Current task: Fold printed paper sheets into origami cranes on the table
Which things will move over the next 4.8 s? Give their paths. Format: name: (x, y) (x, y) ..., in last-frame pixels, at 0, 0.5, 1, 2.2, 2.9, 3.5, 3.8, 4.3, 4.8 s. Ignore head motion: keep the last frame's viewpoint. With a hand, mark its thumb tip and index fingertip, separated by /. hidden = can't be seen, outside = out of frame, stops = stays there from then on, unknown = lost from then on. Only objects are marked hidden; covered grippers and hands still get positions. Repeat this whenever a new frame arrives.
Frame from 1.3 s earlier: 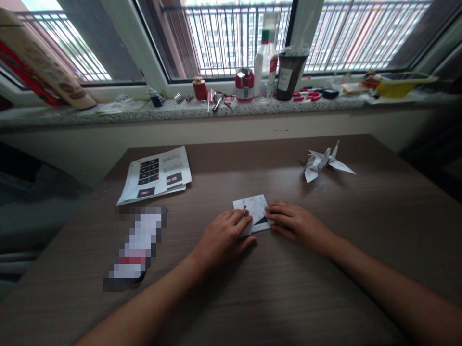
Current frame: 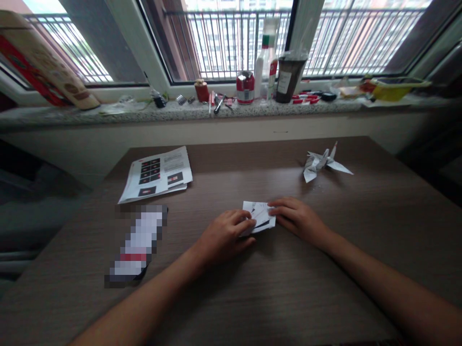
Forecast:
left hand: (252, 239)/(257, 226) (243, 221)/(249, 219) (245, 219)/(238, 212) (254, 241)/(260, 221) (254, 240)/(259, 220) (257, 246)/(260, 226) (258, 249)/(262, 228) (257, 248)/(261, 234) (256, 256)/(261, 243)
right hand: (276, 218)/(269, 215) (277, 213)/(273, 207) (274, 211)/(270, 207) (276, 224)/(266, 215) (274, 216)/(273, 217) (275, 214)/(270, 213) (272, 210)/(269, 210) (263, 205)/(260, 205) (262, 206)/(263, 207)

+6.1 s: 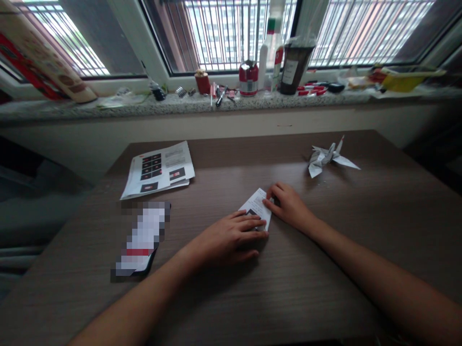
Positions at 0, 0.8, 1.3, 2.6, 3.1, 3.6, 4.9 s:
left hand: (256, 254)/(272, 237) (255, 254)/(269, 234) (256, 253)/(270, 234) (256, 253)/(271, 225) (257, 254)/(270, 225) (258, 253)/(271, 226) (265, 247)/(269, 219)

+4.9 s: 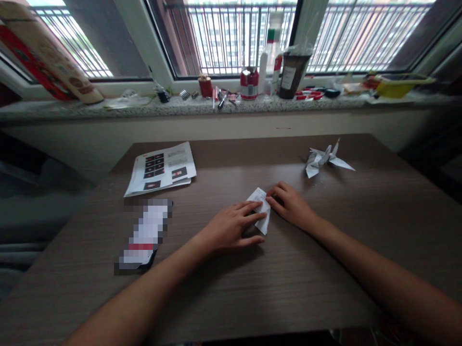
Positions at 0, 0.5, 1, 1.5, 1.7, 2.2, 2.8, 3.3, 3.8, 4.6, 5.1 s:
left hand: (263, 243)/(268, 217) (263, 240)/(267, 216) (262, 238)/(267, 216) (261, 229)/(267, 216) (260, 229)/(267, 217) (261, 235)/(267, 217) (262, 237)/(266, 217) (261, 236)/(266, 217) (259, 231)/(267, 216) stops
right hand: (268, 199)/(267, 200) (277, 225)/(266, 206) (279, 229)/(267, 209) (282, 244)/(267, 228) (284, 248)/(268, 234) (282, 223)/(273, 216) (269, 204)/(270, 205) (268, 194)/(270, 196) (270, 213)/(272, 213) (272, 228)/(274, 227) (272, 221)/(264, 212)

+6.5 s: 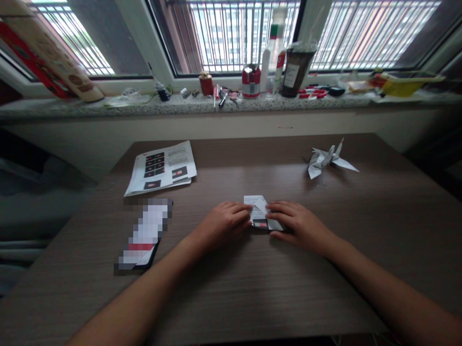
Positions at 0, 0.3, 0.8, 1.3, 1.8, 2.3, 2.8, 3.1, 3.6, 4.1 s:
left hand: (249, 223)/(251, 220) (250, 220)/(251, 217) (250, 220)/(250, 219) (250, 212)/(247, 214) (252, 208)/(248, 209) (254, 204)/(249, 205) (254, 203)/(248, 205) (255, 203)/(251, 203) (255, 231)/(261, 214) (254, 230)/(261, 213)
right hand: (273, 233)/(264, 218) (271, 230)/(266, 227) (272, 227)/(269, 228) (271, 232)/(262, 223) (273, 234)/(261, 225) stops

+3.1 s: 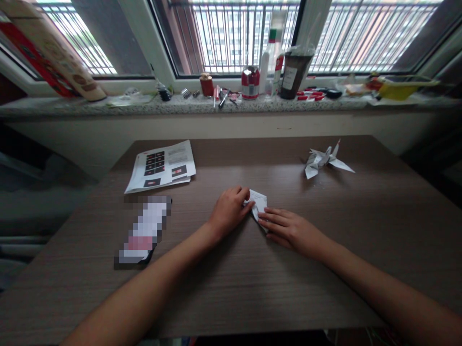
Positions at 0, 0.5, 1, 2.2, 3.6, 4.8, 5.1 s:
left hand: (252, 202)/(248, 202) (251, 229)/(258, 212) (250, 227)/(257, 211) (245, 201)/(243, 203) (251, 230)/(259, 211) (247, 231)/(259, 215) (248, 231)/(260, 216)
right hand: (269, 235)/(257, 224) (269, 237)/(257, 223) (270, 237)/(257, 224) (270, 237)/(258, 225) (272, 224)/(258, 211) (267, 222)/(256, 210) (273, 236)/(261, 227)

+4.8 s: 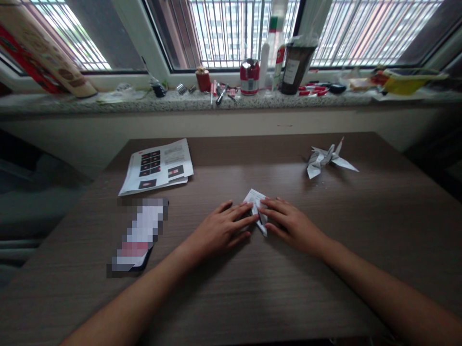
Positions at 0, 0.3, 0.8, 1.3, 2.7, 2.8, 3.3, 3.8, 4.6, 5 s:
left hand: (248, 234)/(260, 218) (248, 235)/(261, 218) (248, 235)/(260, 217) (248, 235)/(261, 219) (250, 243)/(263, 227) (250, 244)/(263, 226) (251, 246)/(263, 223) (243, 236)/(255, 215) (248, 228)/(253, 221) (247, 227)/(253, 220)
right hand: (269, 225)/(256, 212) (274, 240)/(262, 231) (275, 248)/(260, 234) (274, 249)/(260, 233) (275, 251)/(261, 236) (275, 250)/(263, 236) (274, 269)/(260, 224) (274, 262)/(260, 224) (272, 228)/(264, 223) (273, 223)/(267, 221)

